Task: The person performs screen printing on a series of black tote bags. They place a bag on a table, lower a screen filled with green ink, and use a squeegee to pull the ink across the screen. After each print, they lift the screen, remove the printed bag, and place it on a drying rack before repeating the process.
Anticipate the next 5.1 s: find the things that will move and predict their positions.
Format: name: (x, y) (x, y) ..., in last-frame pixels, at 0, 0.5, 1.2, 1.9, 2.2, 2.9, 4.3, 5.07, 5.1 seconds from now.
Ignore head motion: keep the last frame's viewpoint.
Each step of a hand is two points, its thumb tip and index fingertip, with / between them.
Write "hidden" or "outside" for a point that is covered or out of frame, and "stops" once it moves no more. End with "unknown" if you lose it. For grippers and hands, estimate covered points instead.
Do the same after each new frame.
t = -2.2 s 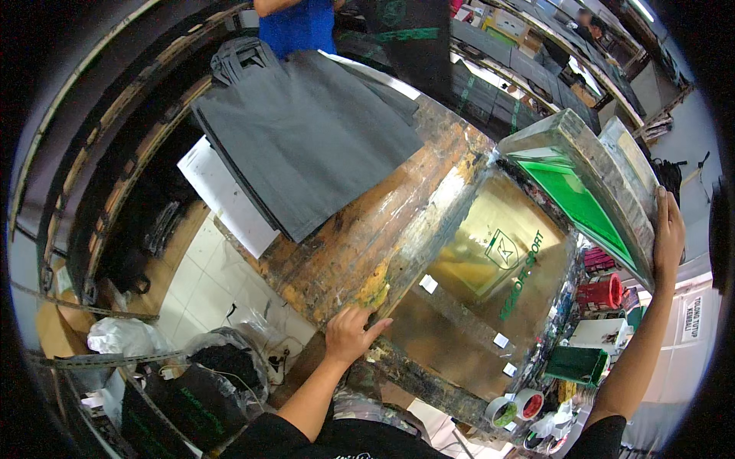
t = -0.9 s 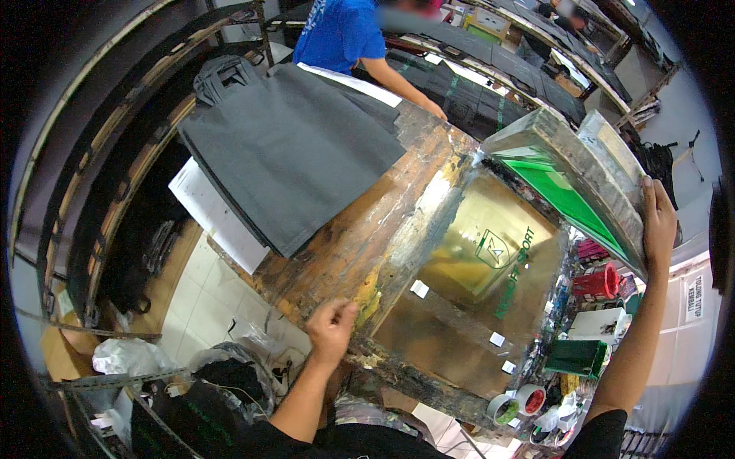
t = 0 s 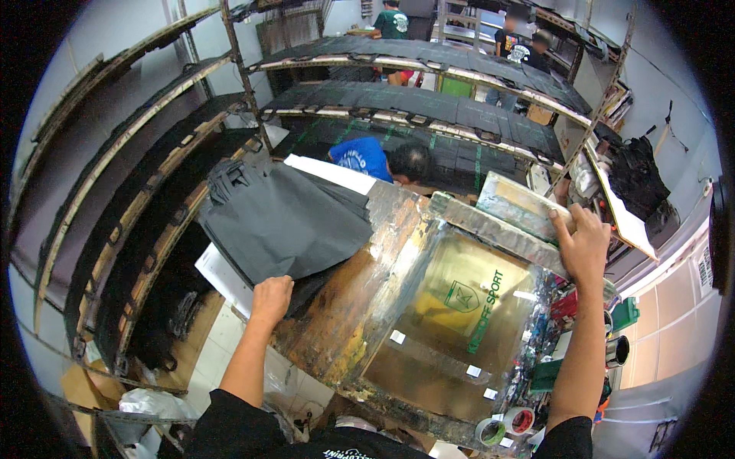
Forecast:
wooden printing screen with green ink: (501, 233) (510, 236) (495, 230) (509, 233) (502, 234) (518, 248) (508, 249) (513, 252) (514, 253)
wooden squeegee: (523, 207) (520, 206) (520, 202) (532, 193) (519, 210) (527, 217) (515, 211) (521, 217) (522, 218)
black tote bag: (293, 224) (318, 235) (413, 285) (455, 288) (461, 293) (465, 306) (462, 300) (466, 296) (391, 264)
left hand: (292, 284)/(284, 287) (351, 284)/(350, 282) (445, 373)/(448, 334) (477, 381)/(478, 341) (472, 380)/(475, 342) (469, 395)/(471, 358) (455, 398)/(463, 355) (473, 366)/(469, 331) (477, 356)/(470, 322)
right hand: (554, 214)/(571, 220) (550, 212)/(568, 217) (552, 211)/(570, 220) (562, 211)/(575, 205) (552, 204)/(561, 223) (551, 205)/(567, 231) (536, 216)/(558, 217) (543, 223)/(562, 227) (543, 224)/(562, 228)

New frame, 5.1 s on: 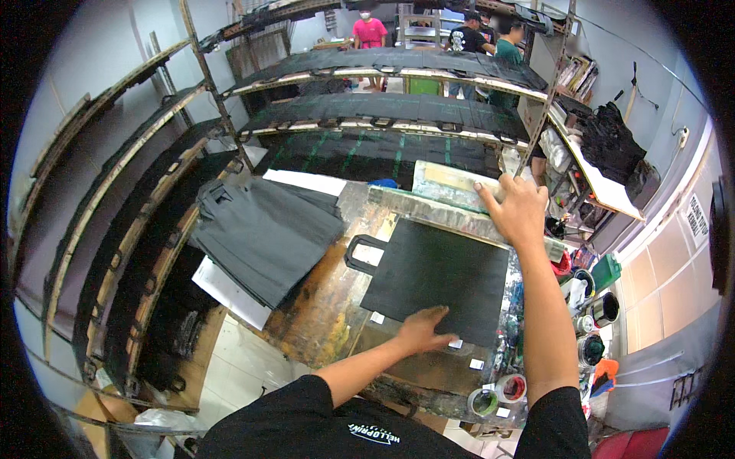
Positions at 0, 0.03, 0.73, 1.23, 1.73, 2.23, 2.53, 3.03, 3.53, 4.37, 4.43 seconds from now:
wooden printing screen with green ink: (459, 220) (460, 221) (444, 247) (443, 271) stops
wooden squeegee: (459, 187) (461, 188) (448, 238) (435, 306) (438, 283) (427, 309) (434, 277) (448, 225) (450, 214) (452, 226) (452, 225)
black tote bag: (439, 275) (362, 251) stops
left hand: (451, 338)/(444, 306) (452, 327)/(442, 296) (351, 236)/(384, 251) (361, 303)/(378, 316) (354, 297)/(377, 313) (356, 299)/(370, 315) (354, 304)/(371, 320) (352, 314)/(372, 330) (385, 302)/(375, 317) (442, 224)/(427, 215) (442, 225)/(427, 215)
right hand: (479, 189)/(503, 190) (480, 190)/(504, 191) (468, 249)/(491, 240) (457, 329)/(465, 307) (465, 308)/(474, 281) (449, 327)/(457, 304) (457, 293)/(463, 273) (467, 237)/(470, 215) (471, 228)/(474, 207) (474, 240)/(475, 224) (475, 241)/(475, 224)

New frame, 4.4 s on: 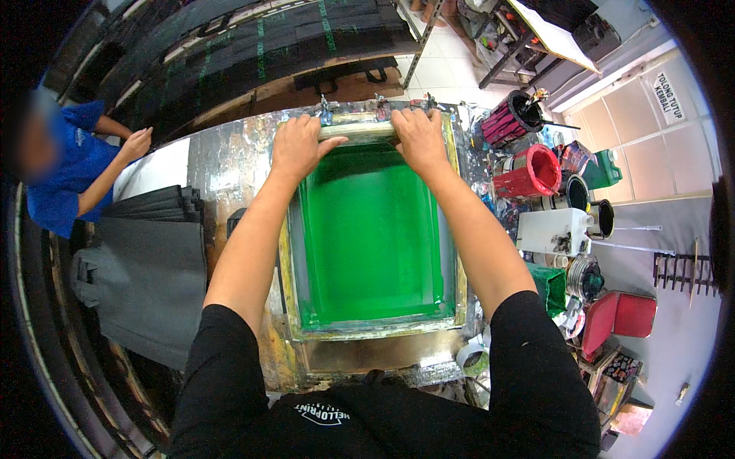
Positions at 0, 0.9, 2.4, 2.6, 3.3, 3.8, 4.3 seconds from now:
wooden printing screen with green ink: (373, 229) (373, 229) (375, 249) (376, 232) (367, 183) (354, 192) (312, 207)
wooden squeegee: (359, 133) (367, 302) (368, 331) (363, 269) (318, 184) (318, 202) (259, 231)
black tote bag: (235, 220) (235, 220) (235, 220) (235, 220) (368, 225) (314, 268) (155, 278)
left hand: (343, 141)/(315, 133) (352, 312)/(324, 308) (292, 332)/(254, 308) (241, 307)/(207, 270) (307, 284)/(280, 272) (189, 258)/(191, 252) (96, 337)/(97, 343)
right hand: (401, 143)/(395, 120) (410, 298)/(405, 289) (415, 331)/(413, 312) (398, 289)/(439, 243) (397, 200)/(469, 145) (385, 223)/(451, 150) (345, 244)/(418, 176)

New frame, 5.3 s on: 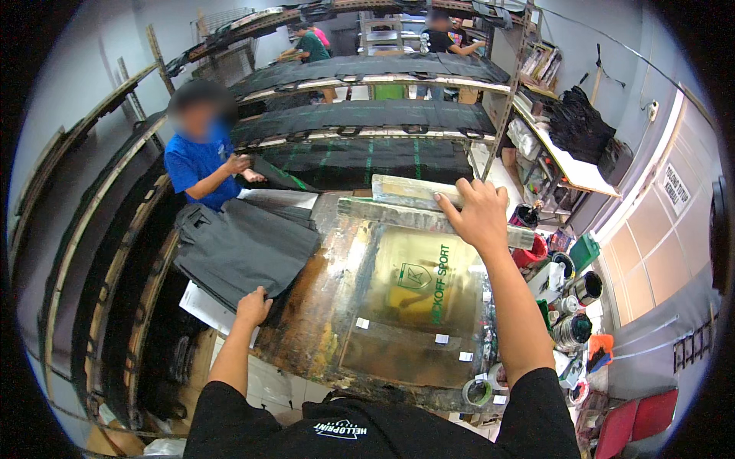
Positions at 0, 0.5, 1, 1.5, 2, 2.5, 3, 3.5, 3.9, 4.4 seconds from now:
wooden printing screen with green ink: (427, 219) (429, 222) (430, 216) (431, 216) (434, 209) (433, 212) (430, 213) (422, 216) (429, 223) (420, 265)
wooden squeegee: (420, 192) (420, 193) (422, 189) (419, 188) (422, 181) (423, 185) (421, 184) (421, 186) (418, 195) (406, 299)
black tote bag: (247, 252) (251, 252) (264, 240) (383, 271) (398, 269) (421, 279) (419, 282) (418, 283) (341, 257) (341, 257)
left hand: (272, 302)/(261, 295) (267, 302)/(257, 299) (281, 269)/(271, 270) (437, 310)/(429, 308) (404, 348)/(400, 312) (428, 359)/(428, 322) (428, 364)/(428, 329) (432, 364)/(431, 330) (415, 327)/(402, 293) (328, 296)/(348, 306)
right hand: (439, 198)/(461, 195) (439, 199)/(461, 196) (439, 191)/(461, 188) (439, 191)/(461, 188) (437, 183)/(462, 179) (439, 186)/(462, 181) (440, 187)/(465, 180) (447, 193)/(468, 182) (438, 202)/(462, 197) (432, 313)/(440, 291)

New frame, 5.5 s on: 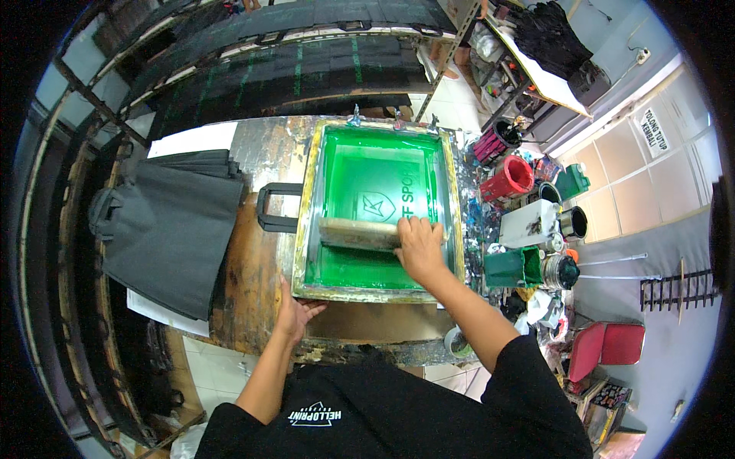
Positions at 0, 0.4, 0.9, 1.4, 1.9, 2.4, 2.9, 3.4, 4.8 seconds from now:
wooden printing screen with green ink: (380, 212) (378, 212) (378, 210) (379, 213) (379, 213) (379, 213) (379, 213) (379, 213) (382, 195)
wooden squeegee: (365, 235) (371, 152) (376, 131) (372, 135) (372, 135) (379, 139) (379, 188) (373, 277) (359, 240)
left hand: (279, 276)/(305, 275) (276, 284)/(303, 286) (284, 284)/(303, 292) (283, 286)/(295, 295) (363, 146)/(352, 117) (361, 141)/(342, 134) (358, 194)/(339, 186) (351, 286)/(334, 278) (303, 263)/(277, 240)
right hand: (398, 253)/(402, 230) (399, 168)/(402, 141) (404, 147)/(406, 120) (402, 146)/(402, 127) (401, 144)/(397, 133) (412, 151)/(411, 137) (414, 199)/(412, 185) (413, 285)/(409, 270) (403, 251)/(412, 229)

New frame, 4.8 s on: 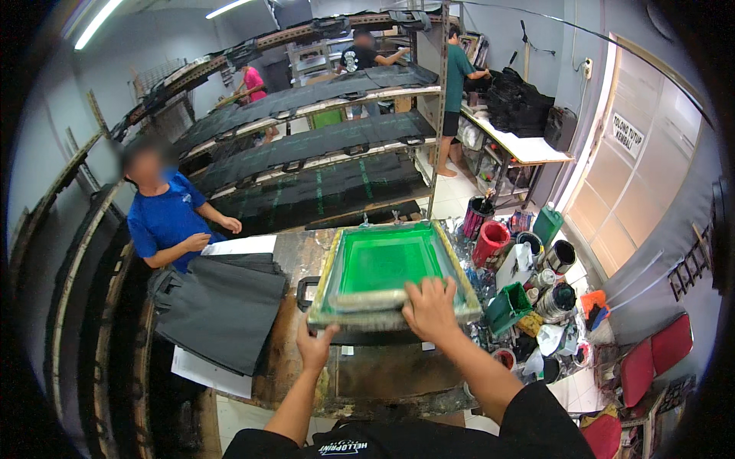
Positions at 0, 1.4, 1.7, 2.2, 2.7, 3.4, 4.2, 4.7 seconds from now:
wooden printing screen with green ink: (390, 273) (385, 233) (384, 237) (390, 237) (386, 234) stops
wooden squeegee: (373, 301) (368, 209) (365, 211) (372, 212) (371, 212) (367, 213) (363, 222) (363, 224)
black tote bag: (367, 336) (385, 285) (302, 287) (223, 238) (223, 238) (223, 238) hidden hidden
left hand: (336, 326)/(316, 311) (315, 276)/(307, 265) (224, 281)/(224, 274) (219, 317)/(201, 317) (337, 393)/(335, 394) (368, 336)/(362, 342) (401, 409)/(397, 412) (407, 412)/(402, 416)
right hand: (406, 305)/(410, 289) (386, 208)/(411, 202) (386, 210)/(410, 202) (392, 210)/(416, 204) (387, 209)/(412, 204) (389, 210)/(413, 201) (385, 224)/(410, 209) (382, 225)/(406, 208)

